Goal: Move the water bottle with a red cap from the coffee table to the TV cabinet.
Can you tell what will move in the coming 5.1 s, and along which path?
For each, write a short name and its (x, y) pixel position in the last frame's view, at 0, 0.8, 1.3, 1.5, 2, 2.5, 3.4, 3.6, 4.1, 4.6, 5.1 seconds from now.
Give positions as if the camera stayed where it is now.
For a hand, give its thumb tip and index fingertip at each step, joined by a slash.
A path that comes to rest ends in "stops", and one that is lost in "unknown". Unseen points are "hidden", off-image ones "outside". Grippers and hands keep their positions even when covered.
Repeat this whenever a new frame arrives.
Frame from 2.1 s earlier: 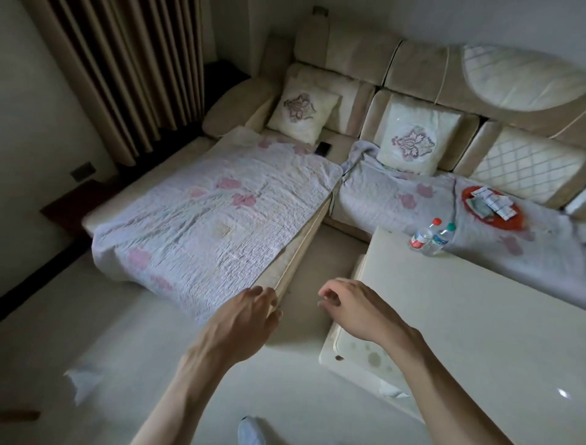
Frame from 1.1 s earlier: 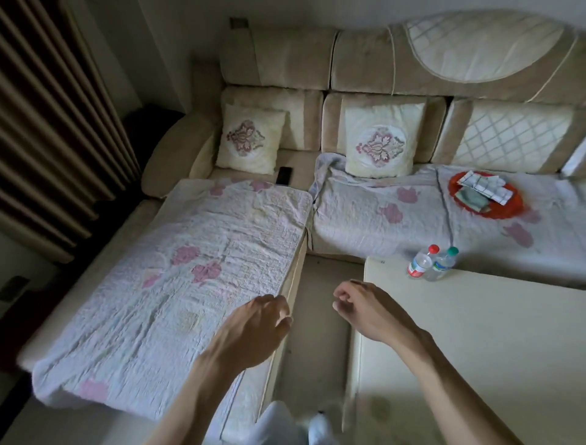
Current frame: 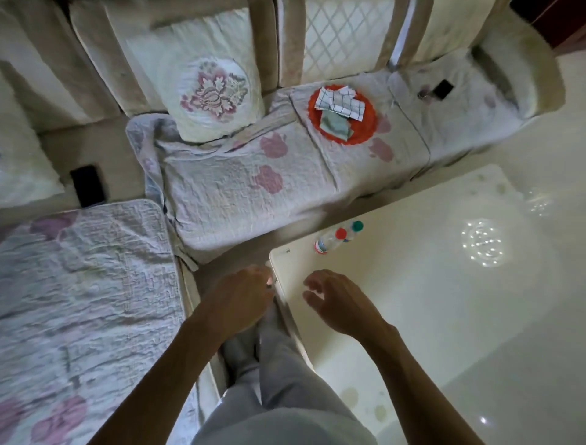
clear water bottle with red cap: (329, 240) (329, 240) (331, 242) (330, 246) (373, 245) (460, 300) outside outside outside outside outside
left hand: (271, 292)/(271, 289) (313, 211)/(307, 215) (312, 196)/(309, 199) (306, 191)/(302, 193) (343, 203)/(344, 201) (428, 257)/(423, 263) outside outside outside outside outside
right hand: (303, 289)/(304, 281) (327, 238)/(341, 244) (327, 227)/(340, 232) (328, 229)/(341, 240) (369, 225)/(394, 237) (464, 280)/(500, 301) outside outside outside outside outside

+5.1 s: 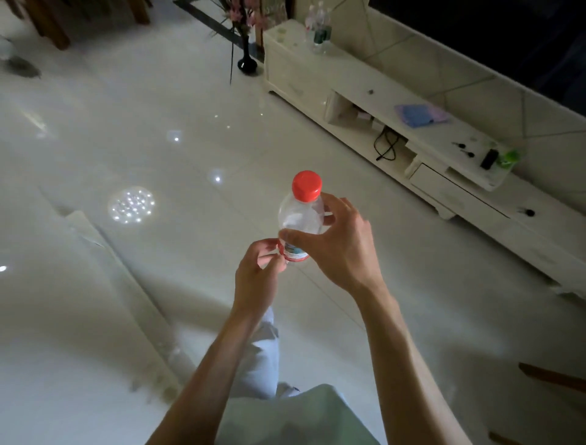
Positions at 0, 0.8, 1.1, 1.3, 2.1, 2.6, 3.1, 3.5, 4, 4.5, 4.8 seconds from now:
clear water bottle with red cap: (300, 217) (304, 75) (314, 31) (320, 3) outside outside outside outside (323, 13) (335, 32) (336, 34)
left hand: (281, 258)/(281, 246) (286, 102)/(287, 94) (301, 51)/(300, 48) (306, 26)/(306, 21) outside outside outside outside (315, 9)/(316, 14) (328, 33)/(329, 37) (333, 32)/(334, 35)
right hand: (281, 232)/(307, 196) (291, 56)/(310, 45) (308, 9)/(323, 3) outside outside outside outside outside outside (328, 23)/(337, 25) (330, 26)/(339, 28)

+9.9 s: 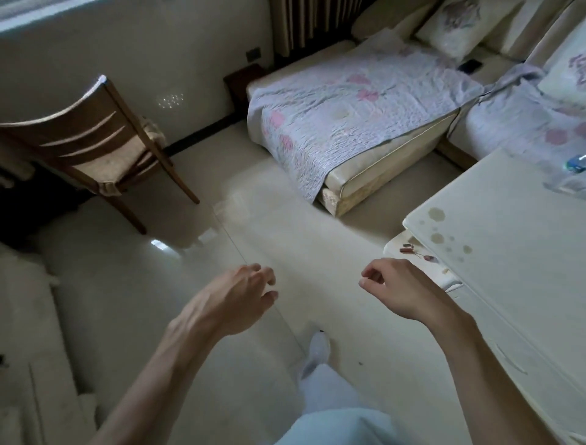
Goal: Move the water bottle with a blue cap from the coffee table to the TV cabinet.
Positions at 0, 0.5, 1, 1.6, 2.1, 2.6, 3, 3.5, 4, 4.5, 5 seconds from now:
clear water bottle with teal-blue cap: (570, 171) (570, 171) (570, 171) (570, 171) (570, 171) (570, 171) (570, 171) (577, 171) (568, 162) outside outside
left hand: (281, 285)/(277, 275) (310, 175)/(306, 173) (339, 93)/(338, 97) (431, 60)/(427, 66) (514, 52)/(509, 58) (574, 60)/(569, 69) (573, 84)/(567, 92) (548, 124)/(544, 129) (554, 113)/(552, 119) (575, 111)/(579, 116) outside
right hand: (361, 279)/(361, 279) (345, 171)/(347, 170) (366, 85)/(367, 89) (452, 61)/(456, 70) (530, 64)/(532, 76) (578, 79)/(577, 93) (571, 116)/(580, 127) (571, 153)/outside (569, 141)/(582, 156) outside outside

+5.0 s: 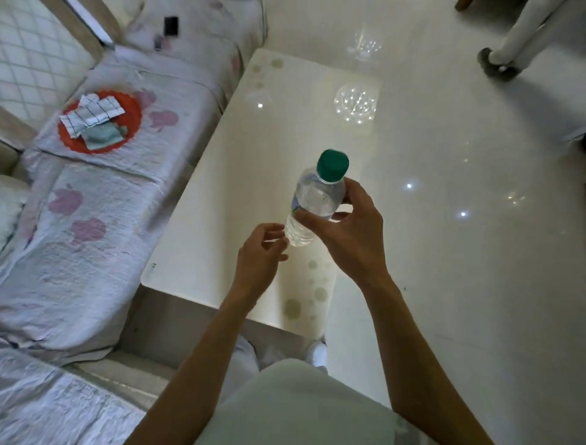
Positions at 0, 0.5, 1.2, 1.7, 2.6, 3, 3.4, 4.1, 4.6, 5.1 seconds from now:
clear water bottle with teal-blue cap: (315, 198) (455, 235) outside outside outside outside outside outside outside outside
left hand: (283, 237)/(283, 228) (401, 253)/(408, 250) outside outside outside outside outside outside outside outside
right hand: (296, 209)/(329, 179) (452, 244)/(507, 220) outside outside outside outside outside outside outside outside

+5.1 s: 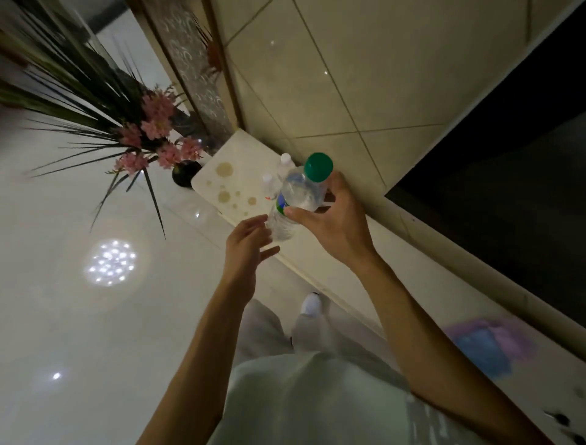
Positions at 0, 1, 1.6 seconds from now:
left hand: (267, 228)/(268, 219) (294, 208)/(300, 207) (292, 200)/(299, 201)
right hand: (284, 207)/(310, 172) (297, 207)/(313, 197) (304, 203)/(314, 198)

